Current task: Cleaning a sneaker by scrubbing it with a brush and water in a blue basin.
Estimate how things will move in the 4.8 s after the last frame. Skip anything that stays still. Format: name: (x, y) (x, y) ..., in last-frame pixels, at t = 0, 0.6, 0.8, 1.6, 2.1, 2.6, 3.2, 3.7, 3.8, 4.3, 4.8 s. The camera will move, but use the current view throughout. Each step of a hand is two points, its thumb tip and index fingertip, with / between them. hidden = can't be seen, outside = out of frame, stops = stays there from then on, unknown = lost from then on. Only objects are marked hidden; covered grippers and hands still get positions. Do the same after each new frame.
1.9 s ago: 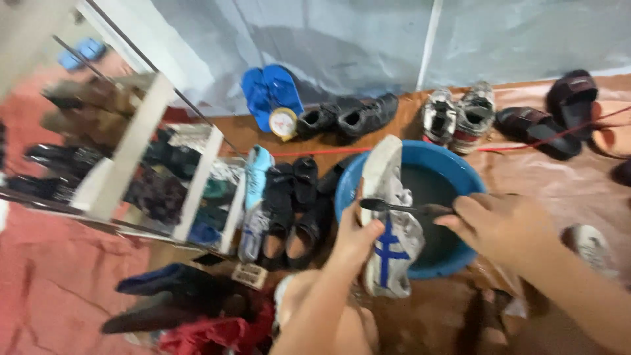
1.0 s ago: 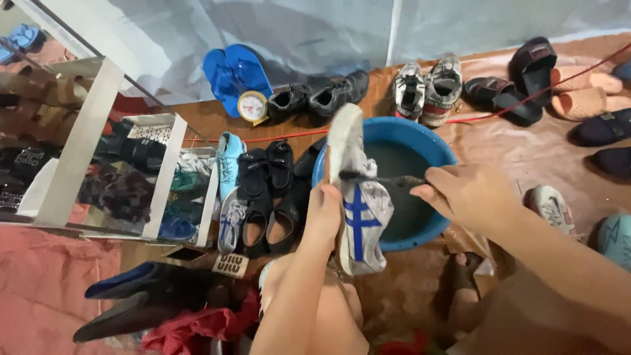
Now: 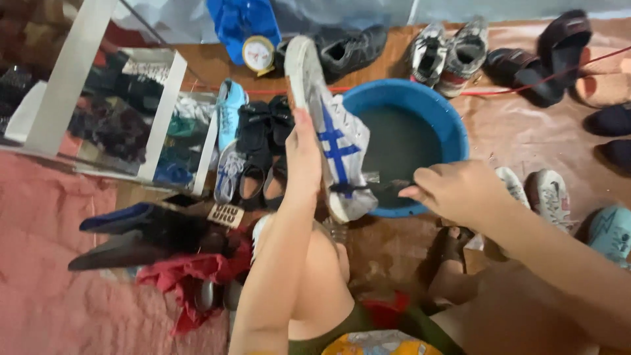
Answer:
white sneaker with blue stripes: (332, 133) (340, 135) (355, 138) (348, 134) (354, 144) (350, 143) (340, 137) (345, 135) (334, 133) (318, 133) (283, 128)
black scrubbing brush: (377, 187) (390, 202) (406, 155) (403, 172) (405, 186) (415, 176) (400, 215) (401, 173) (393, 189) (381, 190) (374, 174)
left hand: (299, 114)/(314, 116) (307, 113)/(323, 115) (322, 118)/(350, 128) (314, 112)/(327, 114) (332, 122)/(343, 146) (321, 114)/(349, 124) (308, 112)/(334, 117) (313, 108)/(341, 119) (297, 102)/(331, 122) (268, 100)/(315, 100) (237, 119)/(258, 116)
right hand: (410, 193)/(433, 184) (421, 203)/(451, 198) (442, 171)/(472, 169) (437, 182)/(469, 182) (441, 191)/(470, 186) (435, 188)/(466, 185) (430, 216)/(462, 206) (433, 190)/(464, 188) (425, 196)/(453, 192) (408, 197)/(427, 187) (395, 191)/(415, 187)

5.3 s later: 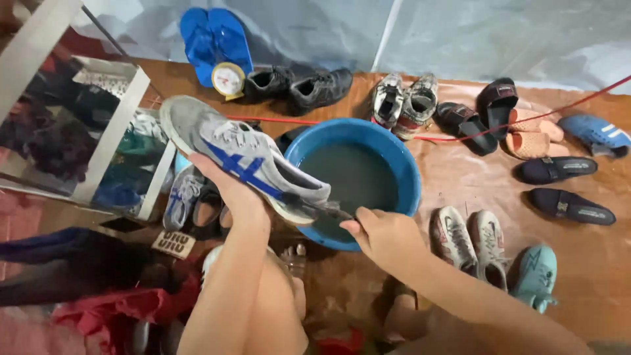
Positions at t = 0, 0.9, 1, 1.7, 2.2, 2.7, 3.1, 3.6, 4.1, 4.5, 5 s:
white sneaker with blue stripes: (243, 158) (231, 161) (232, 160) (245, 160) (259, 165) (271, 164) (284, 172) (293, 173) (277, 167) (247, 168) (248, 172)
black scrubbing brush: (320, 208) (381, 194) (380, 198) (372, 202) (384, 179) (383, 150) (355, 231) (349, 200) (337, 203) (347, 220) (344, 220)
left hand: (220, 159)/(241, 144) (200, 153)/(233, 140) (198, 153)/(233, 139) (193, 147)/(235, 136) (200, 154)/(242, 144) (208, 154)/(288, 129) (231, 150)/(313, 141) (238, 158)/(300, 132) (211, 166)/(268, 132) (192, 159)/(271, 133) (189, 159)/(266, 129)
right hand: (348, 225)/(360, 221) (396, 201)/(403, 201) (391, 197)/(398, 206) (380, 199)/(383, 198) (389, 183)/(398, 187) (407, 162)/(408, 176) (390, 227)/(392, 230) (376, 214)/(381, 210) (371, 225)/(371, 218) (377, 239)/(380, 251) (372, 236)/(380, 246)

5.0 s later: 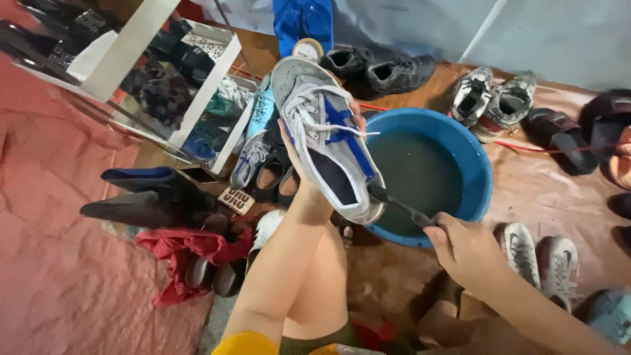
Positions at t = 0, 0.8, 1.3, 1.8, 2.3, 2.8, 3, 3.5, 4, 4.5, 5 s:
white sneaker with blue stripes: (327, 138) (302, 129) (291, 130) (329, 143) (352, 146) (325, 137) (319, 133) (310, 126) (303, 126) (287, 121) (322, 131)
black scrubbing brush: (404, 207) (394, 188) (387, 200) (396, 181) (401, 190) (407, 199) (399, 202) (401, 203) (402, 203) (447, 200) (410, 202)
left hand: (279, 117)/(353, 100) (277, 115)/(344, 93) (264, 103)/(325, 81) (283, 107)/(332, 88) (302, 116)/(339, 102) (282, 127)/(310, 115) (274, 127)/(300, 116) (272, 122)/(290, 112) (262, 112)/(278, 108) (275, 96)/(269, 111) (303, 108)/(297, 118)
right hand: (431, 229)/(436, 241) (413, 218)/(414, 252) (410, 232)/(415, 263) (418, 216)/(413, 235) (424, 218)/(437, 223) (434, 227)/(463, 246) (426, 230)/(453, 247) (424, 232)/(452, 250) (427, 229)/(444, 235) (468, 209)/(471, 211) (422, 211)/(422, 212)

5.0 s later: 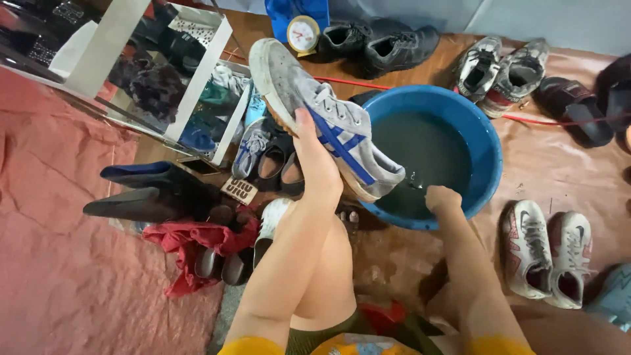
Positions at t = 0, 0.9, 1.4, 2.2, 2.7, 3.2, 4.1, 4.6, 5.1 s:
white sneaker with blue stripes: (323, 121) (355, 139) (406, 163) (399, 156) (399, 156) (403, 162) (387, 153) (399, 154) (407, 160)
black scrubbing brush: (418, 186) (485, 114) (461, 128) (451, 127) (458, 136) (458, 134) (447, 135) (462, 135) (467, 129)
left hand: (302, 99)/(297, 107) (298, 111)/(368, 103) (369, 131)/(426, 136) (360, 130)/(413, 132) (362, 136)/(396, 122) (360, 142)/(397, 132) (342, 127)/(422, 138) (353, 128)/(424, 137) (360, 126)/(415, 124)
right hand: (431, 195)/(431, 197) (506, 121)/(503, 121) (483, 144)/(496, 141) (493, 146)/(500, 154) (484, 157)/(500, 163) (495, 166)/(507, 161) (480, 163)/(488, 161) (495, 163)/(505, 163) (492, 163)/(491, 165)

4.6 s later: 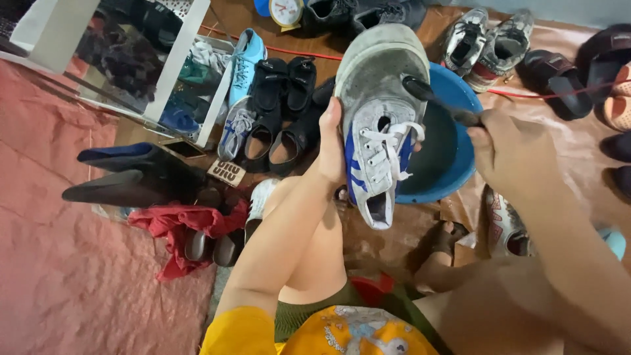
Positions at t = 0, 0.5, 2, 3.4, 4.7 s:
white sneaker with blue stripes: (381, 124) (390, 130) (376, 113) (380, 115) (376, 109)
black scrubbing brush: (444, 104) (448, 96) (428, 87) (414, 125) (405, 120)
left hand: (333, 98)/(406, 106) (341, 96)/(397, 93) (334, 95)/(376, 82) (339, 93)/(368, 83) (329, 101)/(363, 109)
right hand: (476, 130)/(485, 131) (472, 128)/(472, 132) (465, 123)/(487, 139) (442, 147)/(463, 160) (450, 143)/(465, 147)

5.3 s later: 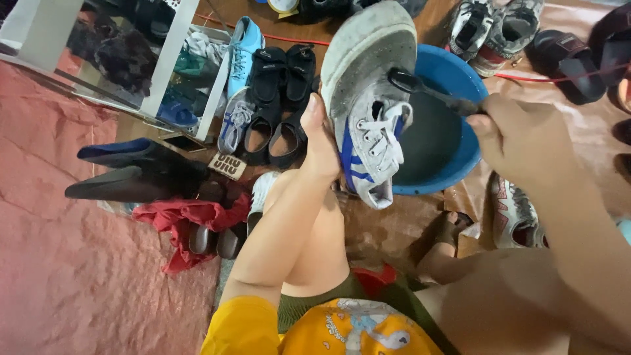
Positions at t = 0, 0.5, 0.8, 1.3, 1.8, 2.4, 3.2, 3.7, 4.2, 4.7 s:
white sneaker with blue stripes: (368, 104) (362, 93) (342, 92) (317, 98) (336, 102) (335, 104) (337, 104) (331, 106) (320, 105) (306, 98)
black scrubbing brush: (436, 95) (419, 120) (422, 152) (448, 146) (415, 148) (433, 143) (401, 138) (440, 147) (410, 164) (411, 171)
left hand: (313, 94)/(356, 66) (314, 81)/(345, 61) (289, 73)/(323, 55) (257, 78)/(305, 68) (280, 75)/(332, 71) (279, 75)/(329, 73) (280, 77)/(337, 69) (281, 77)/(349, 70) (268, 81)/(331, 70) (267, 83)/(324, 69)
right hand: (476, 124)/(495, 129) (461, 144)/(471, 150) (461, 171)/(470, 175) (451, 143)/(467, 155) (426, 156)/(426, 156) (443, 143)/(453, 150) (438, 135)/(453, 144) (479, 148)/(487, 153) (437, 174)/(449, 182) (453, 191)/(444, 170)

